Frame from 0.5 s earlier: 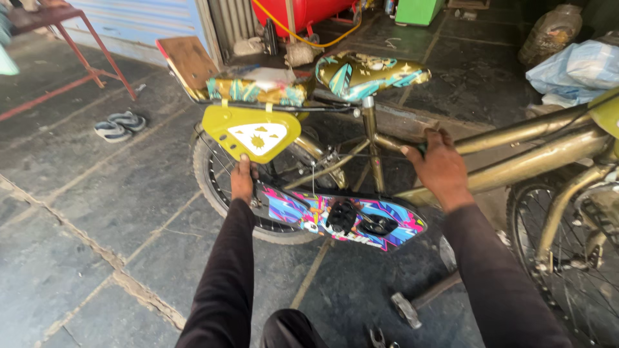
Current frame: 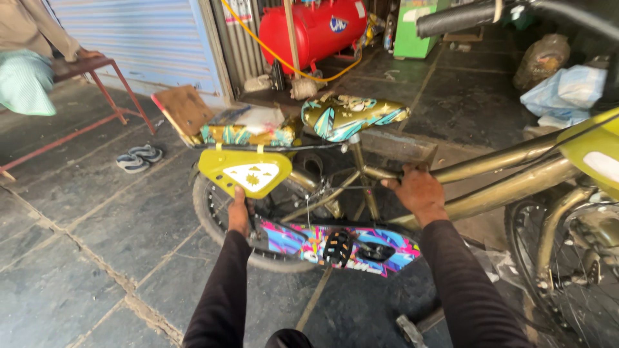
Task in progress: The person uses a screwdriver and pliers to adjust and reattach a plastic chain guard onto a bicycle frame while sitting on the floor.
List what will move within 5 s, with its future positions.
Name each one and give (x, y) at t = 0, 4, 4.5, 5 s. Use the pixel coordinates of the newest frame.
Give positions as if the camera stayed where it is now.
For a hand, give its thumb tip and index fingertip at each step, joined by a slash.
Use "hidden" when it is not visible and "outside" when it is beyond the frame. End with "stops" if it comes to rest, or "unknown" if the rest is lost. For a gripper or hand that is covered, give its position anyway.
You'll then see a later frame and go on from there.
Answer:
gold bicycle: (366, 182) (251, 173) (357, 135) (370, 136)
left hand: (237, 187)/(250, 199) (246, 300)/(269, 282) (355, 247)/(354, 226) (379, 227)/(375, 194)

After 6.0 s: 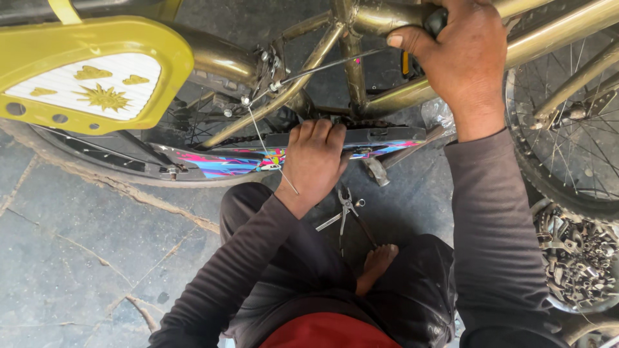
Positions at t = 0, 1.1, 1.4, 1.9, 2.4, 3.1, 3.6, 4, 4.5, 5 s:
gold bicycle: (346, 37) (340, 40) (339, 42) (335, 41) (337, 40) (323, 56) stops
colorful plastic chain guard: (300, 157) (300, 157) (299, 158) (297, 156) (294, 154) (299, 150) (298, 151) (296, 157) (290, 164) (289, 164)
green-handled screwdriver: (435, 23) (428, 25) (428, 27) (426, 26) (426, 22) hidden hidden hidden (393, 149) (393, 141)
left hand: (347, 159)/(341, 131) (347, 150)/(342, 107) (351, 152)/(349, 112) (352, 140)/(348, 117) (352, 139)/(338, 119) (354, 136)/(340, 118) (352, 137)/(339, 118) (349, 148)/(336, 129) (344, 156)/(339, 134) (343, 150)/(339, 132)
right hand: (392, 41)/(426, 6) (389, 46)/(420, 6) (388, 46)/(421, 8) (388, 48)/(420, 12) (388, 47)/(420, 7) (454, 237)/(469, 211) (430, 243)/(447, 214) (423, 225)/(441, 189) (377, 156)/(396, 135) (374, 146)/(387, 122)

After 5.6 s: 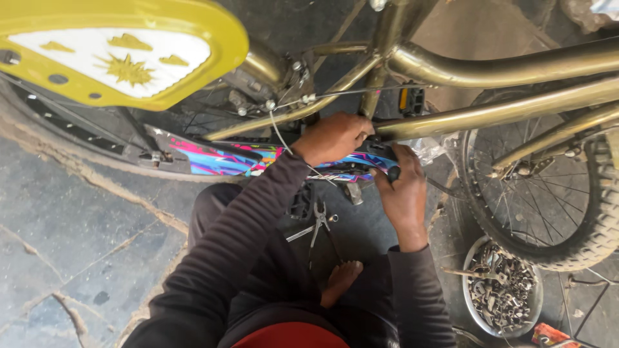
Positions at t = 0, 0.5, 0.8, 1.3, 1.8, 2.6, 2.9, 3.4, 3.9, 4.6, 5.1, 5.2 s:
green-handled screwdriver: (392, 173) (393, 162) (395, 160) (401, 166) (401, 146) (393, 158) (407, 160) (417, 127) (399, 120) (373, 101) (406, 129) (401, 141)
left hand: (363, 137)/(368, 133) (360, 132)/(376, 127) (337, 145)/(346, 130) (340, 162)/(351, 132) (343, 152)/(348, 130) (358, 150)/(362, 122) (355, 155)/(350, 134) (354, 153)/(348, 132) (354, 152)/(348, 130) (355, 154)/(353, 124) (350, 153)/(344, 130) (349, 152)/(344, 130)
right hand: (375, 171)/(395, 144) (377, 162)/(394, 143) (377, 162)/(391, 147) (381, 165)/(396, 151) (380, 151)/(394, 131) (377, 156)/(393, 136) (389, 157)/(405, 137) (478, 94)/(451, 97) (443, 94)/(419, 96) (424, 69)/(400, 79) (392, 136)/(413, 120) (403, 155)/(409, 132)

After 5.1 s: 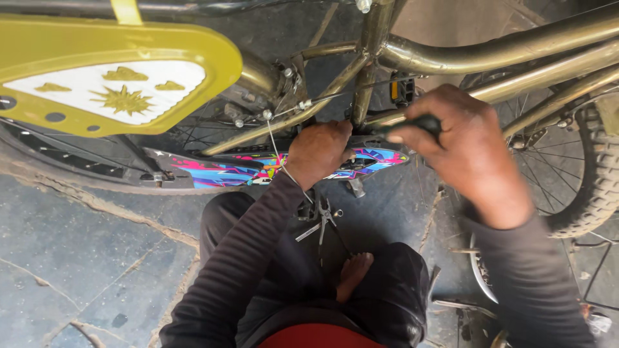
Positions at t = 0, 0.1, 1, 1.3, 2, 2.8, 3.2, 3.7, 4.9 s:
green-handled screwdriver: (406, 128) (403, 140) (394, 139) (390, 140) (399, 153) (400, 144) (402, 150) (397, 149) (393, 164)
right hand: (392, 136)/(412, 118) (407, 154)/(409, 130) (415, 143)/(403, 126) (422, 141)/(403, 125) (406, 164)/(406, 141) (451, 146)/(400, 133) (424, 161)/(404, 135) (412, 153)/(407, 145) (397, 168)/(398, 158)

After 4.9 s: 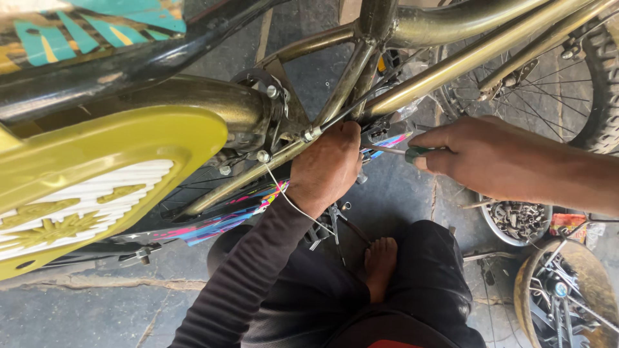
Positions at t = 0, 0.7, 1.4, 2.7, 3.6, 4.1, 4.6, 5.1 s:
colorful plastic chain guard: (279, 195) (277, 190) (291, 189) (300, 191) (304, 194) (325, 194) (320, 195) (308, 202)
green-handled screwdriver: (410, 153) (411, 144) (511, 217) (417, 271) stops
metal pliers: (338, 218) (338, 218) (338, 218) (338, 218) (338, 218) (355, 210) (354, 209) (387, 202)
left hand: (359, 150)/(350, 137) (359, 152)/(348, 135) (357, 149)/(343, 129) (368, 147)/(357, 131) (378, 159)/(365, 128) (367, 170)/(360, 159) (354, 157)/(346, 157) (341, 156)/(334, 138)
right hand: (421, 165)/(416, 146) (455, 159)/(411, 127) (539, 237)/(505, 191) (380, 152)/(370, 115) (385, 154)/(383, 120) (365, 236)/(377, 213) (367, 219)/(369, 207) (389, 205)/(390, 202)

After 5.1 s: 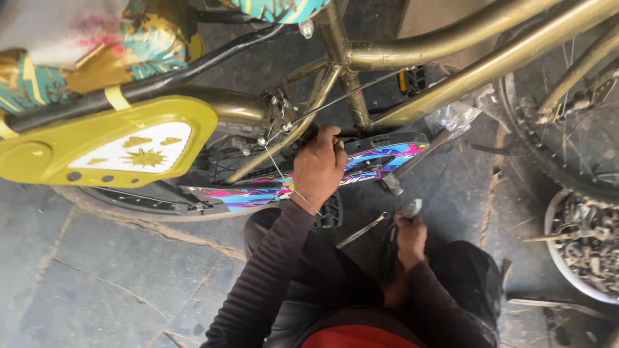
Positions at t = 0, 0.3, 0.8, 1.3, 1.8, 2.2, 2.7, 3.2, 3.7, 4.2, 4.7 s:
colorful plastic chain guard: (308, 176) (310, 174) (298, 174) (292, 173) (289, 173) (286, 175) (290, 172) (282, 176) (286, 181) (288, 180) (291, 183)
metal pliers: (408, 218) (430, 246) (439, 219) (410, 167) (408, 156) (393, 164) (383, 169) (387, 246) (375, 249) (367, 249) (367, 250)
left hand: (342, 145)/(339, 129) (345, 153)/(346, 121) (358, 154)/(352, 131) (364, 162)/(349, 136) (367, 163)/(363, 118) (357, 158)/(364, 118) (354, 153)/(357, 123) (369, 156)/(373, 122) (338, 161)/(331, 134) (347, 168)/(345, 134) (345, 168)/(341, 144)
right hand: (400, 214)/(403, 213) (433, 233)/(421, 233) (427, 250)/(426, 235) (437, 202)/(425, 176) (436, 180)/(426, 175) (413, 209)/(399, 200) (394, 215)/(377, 199) (386, 267)/(378, 253) (376, 266)/(377, 266) stops

